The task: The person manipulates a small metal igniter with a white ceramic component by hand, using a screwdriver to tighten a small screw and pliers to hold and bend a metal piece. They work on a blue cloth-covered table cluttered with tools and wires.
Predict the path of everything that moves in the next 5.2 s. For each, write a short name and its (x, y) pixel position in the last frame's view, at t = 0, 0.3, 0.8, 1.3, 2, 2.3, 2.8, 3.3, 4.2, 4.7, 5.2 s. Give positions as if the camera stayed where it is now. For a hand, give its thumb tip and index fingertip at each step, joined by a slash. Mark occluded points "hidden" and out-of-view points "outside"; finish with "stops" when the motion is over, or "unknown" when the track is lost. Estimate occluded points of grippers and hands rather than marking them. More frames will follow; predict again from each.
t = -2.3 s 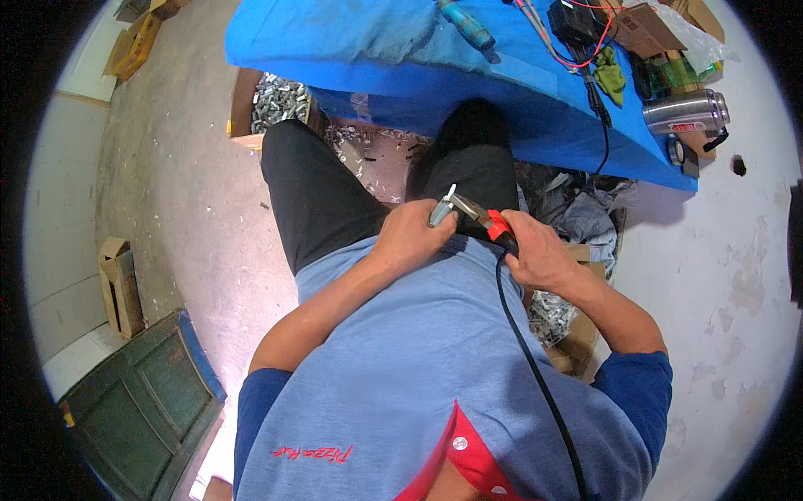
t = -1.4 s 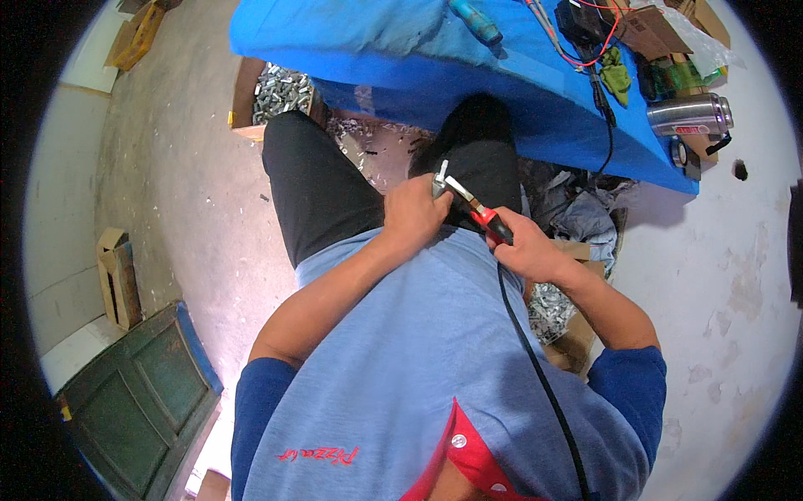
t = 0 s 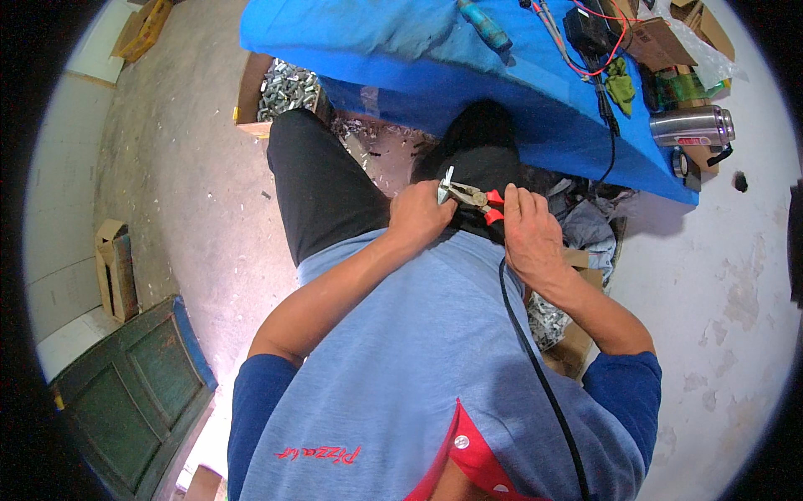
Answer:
red and black pliers: (491, 204) (489, 203) (486, 207) (479, 217) (491, 211) (480, 216) (485, 209) (477, 220) (480, 208) stops
small metal igniter with ceramic tip: (444, 189) (443, 189) (443, 191) (437, 189) (438, 186) (439, 191) (439, 194) (434, 195) stops
left hand: (450, 200)/(441, 197) (449, 200)/(436, 198) (448, 202)/(434, 201) (442, 201)/(427, 196) (457, 195)/(446, 210) (463, 200)/(452, 216) (459, 208)/(458, 213) (452, 199)/(442, 205) (458, 207)/(451, 215) stops
right hand: (515, 224)/(514, 187) (515, 221)/(512, 189) (512, 227)/(511, 212) (500, 241)/(499, 221) (504, 243)/(485, 227) (495, 248)/(485, 243) (507, 235)/(498, 211) (490, 255)/(483, 240) (508, 241)/(496, 204) stops

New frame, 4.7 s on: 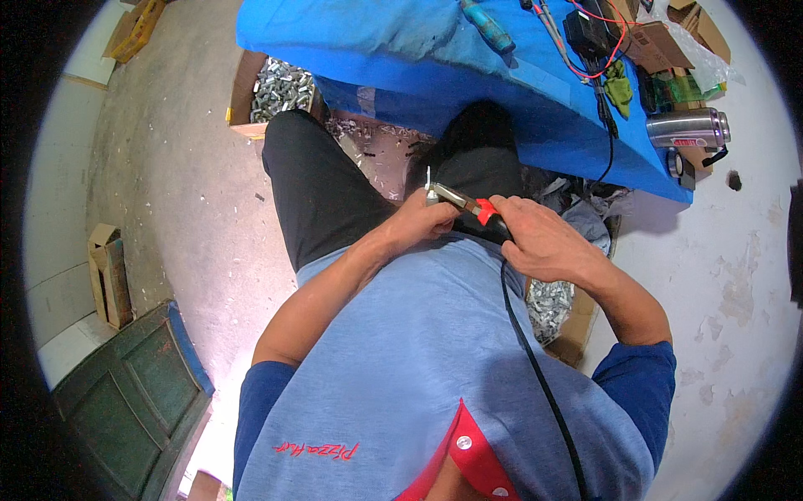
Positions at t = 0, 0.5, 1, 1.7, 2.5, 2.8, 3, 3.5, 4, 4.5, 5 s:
red and black pliers: (483, 210) (483, 210) (479, 210) (482, 203) (484, 198) (480, 198) (480, 197) (486, 200) (484, 199) (480, 194) (478, 188)
right hand: (510, 239)/(503, 209) (509, 240)/(502, 206) (510, 240)/(495, 204) (510, 229)/(495, 195) (510, 223)/(499, 179) (506, 219)/(495, 176) (507, 218)/(495, 177) (513, 232)/(492, 189) (508, 224)/(498, 179) (506, 211)/(494, 169) (503, 197)/(490, 160)

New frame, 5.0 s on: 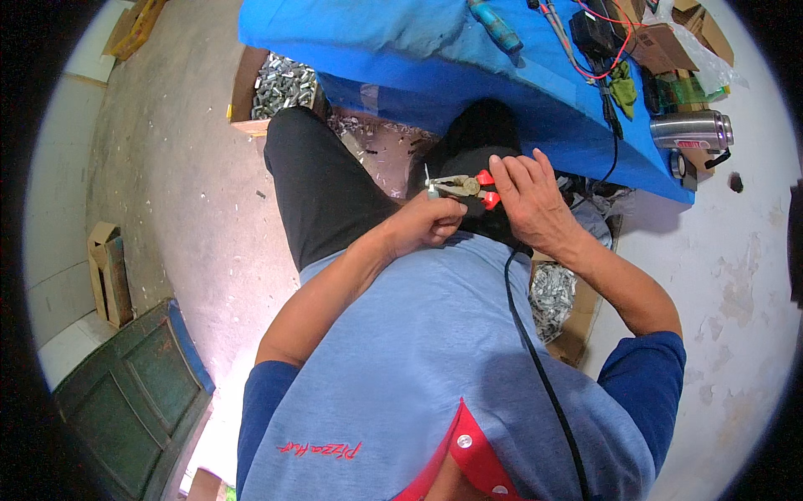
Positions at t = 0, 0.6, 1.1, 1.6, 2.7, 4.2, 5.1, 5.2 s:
red and black pliers: (484, 188) (491, 191) (494, 210) (491, 186) (493, 186) (494, 185) (492, 196) (492, 196)
right hand: (509, 197)/(497, 160) (514, 192)/(498, 160) (513, 241)/(495, 198) (518, 197)/(504, 157) (521, 196)/(504, 156) (522, 199)/(502, 159) (519, 222)/(504, 187) (518, 222)/(504, 189)

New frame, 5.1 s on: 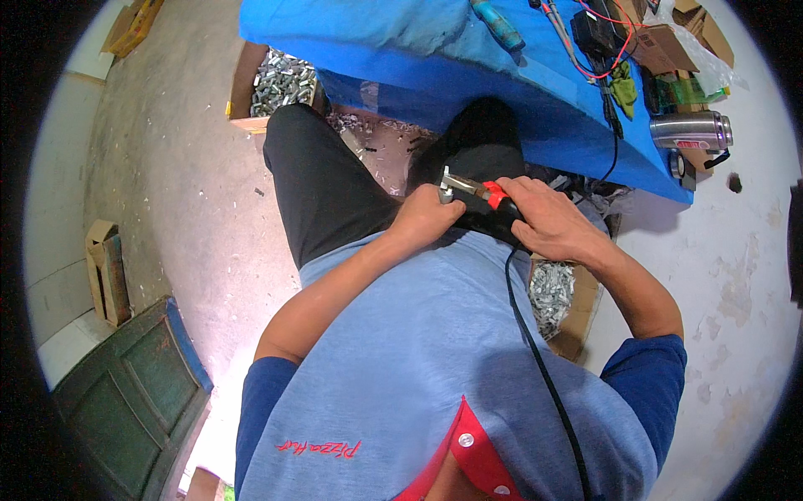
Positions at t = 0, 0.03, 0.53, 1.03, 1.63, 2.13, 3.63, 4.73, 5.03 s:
red and black pliers: (493, 194) (493, 194) (490, 203) (478, 187) (492, 221) (491, 218) (483, 199) (501, 199) (508, 197)
small metal igniter with ceramic tip: (445, 190) (445, 191) (446, 191) (437, 189) (447, 201) (441, 193) (427, 200) (445, 197) (451, 200)
left hand: (460, 205)/(449, 211) (459, 205)/(447, 211) (455, 205)/(440, 211) (447, 202)/(435, 210) (453, 212)/(442, 218) (458, 197)/(442, 212) (434, 181)/(414, 213) (437, 183)/(443, 209) (467, 214)/(460, 225)
right hand: (520, 220)/(504, 185) (519, 220)/(505, 187) (513, 233)/(504, 203) (503, 197)/(494, 168) (508, 252)/(487, 239) (497, 220)/(487, 239) (497, 224)/(488, 177) (520, 223)/(503, 182) (526, 221)/(510, 182)

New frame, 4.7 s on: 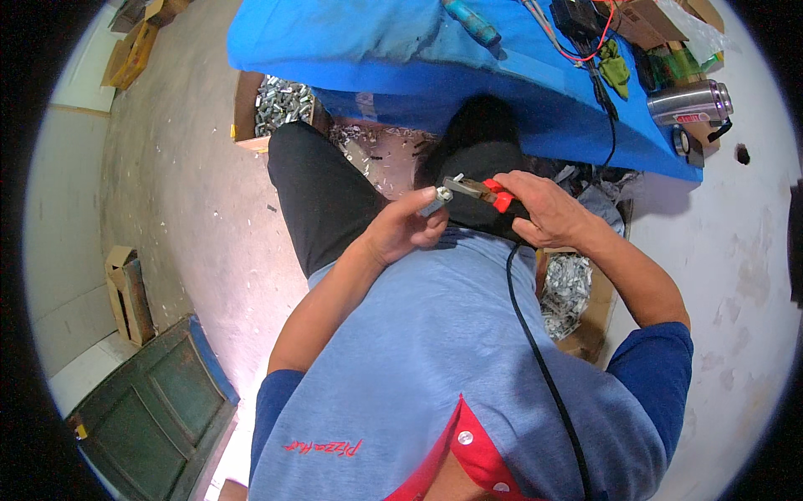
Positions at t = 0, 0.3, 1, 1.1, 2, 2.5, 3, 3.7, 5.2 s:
red and black pliers: (497, 195) (503, 193) (500, 217) (499, 224) (494, 216) (492, 215) (498, 230) (498, 236) (485, 205)
small metal igniter with ceramic tip: (439, 199) (445, 201) (443, 214) (444, 213) (439, 202) (442, 208) (442, 215) (446, 218) (433, 198)
left hand: (429, 186)/(439, 211) (461, 214)/(457, 225) (461, 218)/(460, 217) (458, 216)/(459, 214) (465, 215)/(461, 229) (467, 214)/(461, 230) (464, 226)/(465, 231) (462, 228)/(455, 239) (450, 206)/(451, 212)
right hand: (519, 218)/(497, 179) (525, 215)/(503, 178) (524, 241)/(502, 208) (520, 251)/(500, 226) (519, 243)/(498, 205) (518, 242)/(497, 202) (520, 258)/(494, 236) (524, 265)/(493, 253) (510, 229)/(494, 187)

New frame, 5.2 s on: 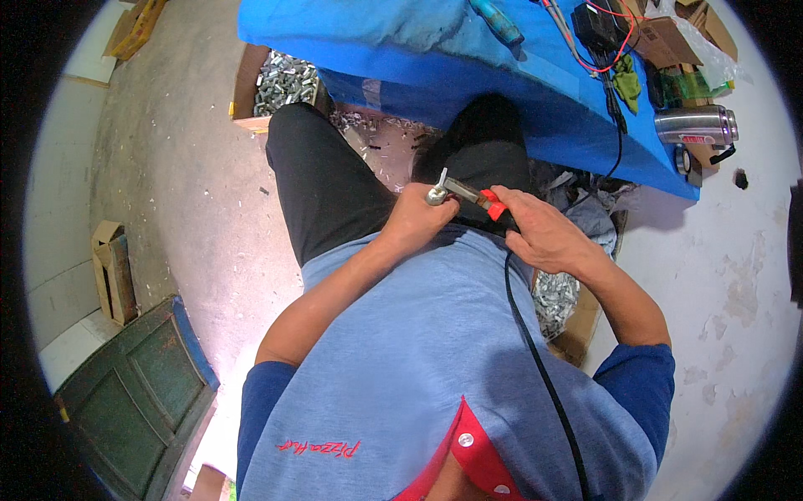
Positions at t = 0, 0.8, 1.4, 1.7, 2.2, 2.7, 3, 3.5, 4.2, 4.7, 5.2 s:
red and black pliers: (491, 204) (494, 208) (501, 228) (508, 250) (492, 199) (503, 239) (494, 201) (493, 219) (501, 225) (499, 214) (511, 231)
small metal igniter with ceramic tip: (437, 193) (440, 202) (444, 215) (453, 235) (436, 196) (447, 222) (439, 195) (454, 190) (461, 196) (454, 192) (449, 188)
left hand: (454, 202)/(453, 208) (461, 210)/(458, 220) (464, 227)/(455, 234) (468, 247)/(457, 246) (452, 211)/(459, 206) (469, 232)/(460, 244) (463, 209)/(452, 222) (453, 194)/(439, 232) (464, 201)/(449, 240) (466, 200)/(452, 230) (460, 200)/(454, 216)
right hand: (513, 231)/(500, 186) (512, 235)/(493, 189) (518, 249)/(505, 238) (528, 281)/(503, 277) (508, 216)/(504, 183) (519, 262)/(499, 244) (511, 221)/(503, 186) (501, 247)/(482, 236) (523, 253)/(490, 253) (519, 248)/(489, 233) (540, 263)/(495, 239)

